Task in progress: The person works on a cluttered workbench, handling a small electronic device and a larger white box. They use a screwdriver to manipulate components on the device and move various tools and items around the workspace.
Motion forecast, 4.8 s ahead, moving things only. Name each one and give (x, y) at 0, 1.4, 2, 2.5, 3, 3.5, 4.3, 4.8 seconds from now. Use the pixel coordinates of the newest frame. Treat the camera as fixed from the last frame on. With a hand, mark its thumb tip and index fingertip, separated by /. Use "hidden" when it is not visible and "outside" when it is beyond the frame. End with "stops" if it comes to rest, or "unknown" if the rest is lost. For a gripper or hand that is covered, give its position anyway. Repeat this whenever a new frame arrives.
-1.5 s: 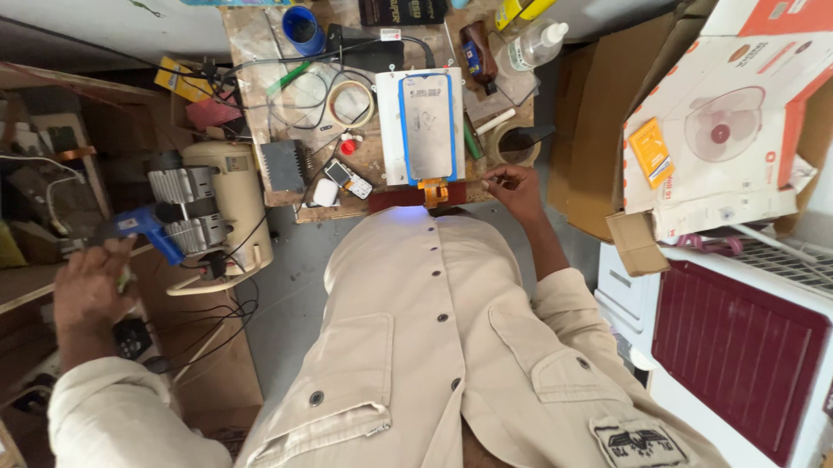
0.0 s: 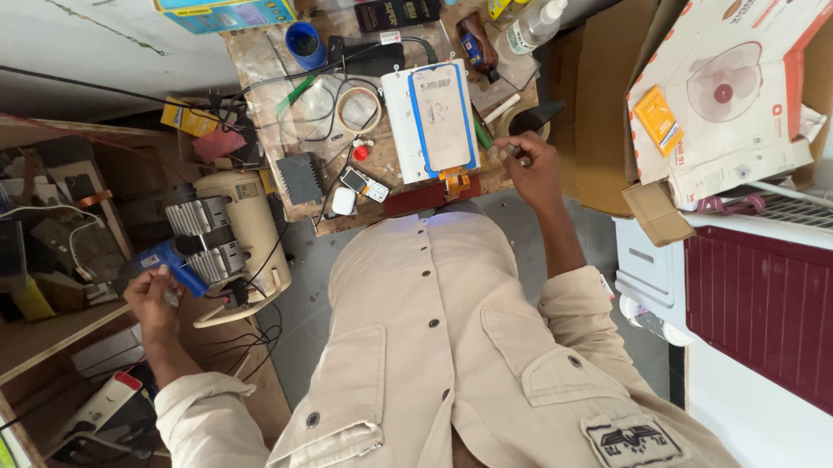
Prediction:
small thin metal tool: (502, 149) (502, 148) (503, 153) (504, 156) (525, 139) hidden hidden hidden
small whitish piece: (171, 296) (194, 239) (195, 237) (197, 240) (176, 246) (172, 262) (146, 288) (126, 304)
left hand: (165, 267)/(172, 277) (196, 236)/(199, 249) (195, 232)/(198, 244) (199, 237)/(204, 247) (177, 242)/(184, 252) (174, 262)/(177, 268) (147, 283)/(153, 291) (128, 301)/(132, 308)
right hand: (503, 155)/(496, 140) (499, 146)/(500, 139) (490, 165)/(497, 143) (501, 150)/(497, 147) (524, 140)/(522, 134) (428, 175)/(420, 161) (391, 183)/(390, 181) (365, 193)/(363, 191)

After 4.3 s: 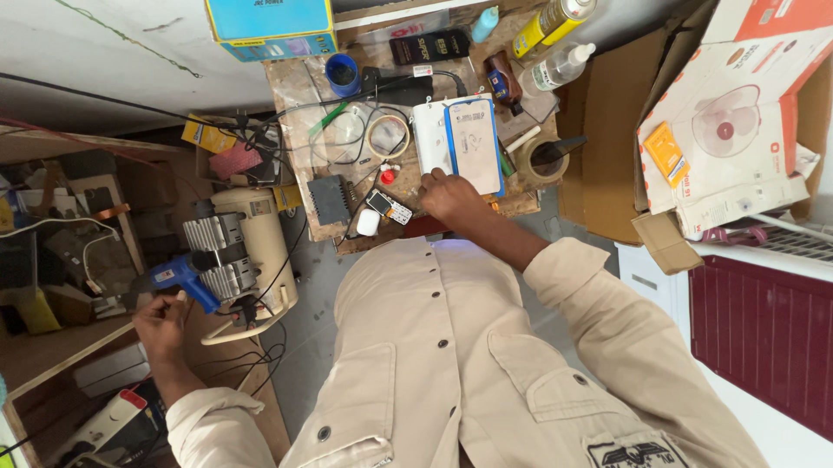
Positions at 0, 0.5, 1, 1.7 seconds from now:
small whitish piece: (181, 296) (159, 312) (114, 340) (182, 228)
left hand: (182, 292)/(187, 300) (161, 309)/(165, 316) (114, 349)/(118, 345) (184, 231)/(181, 241)
right hand: (435, 200)/(434, 198) (410, 208)/(408, 207) (381, 230)/(379, 228) (556, 263)/(547, 255)

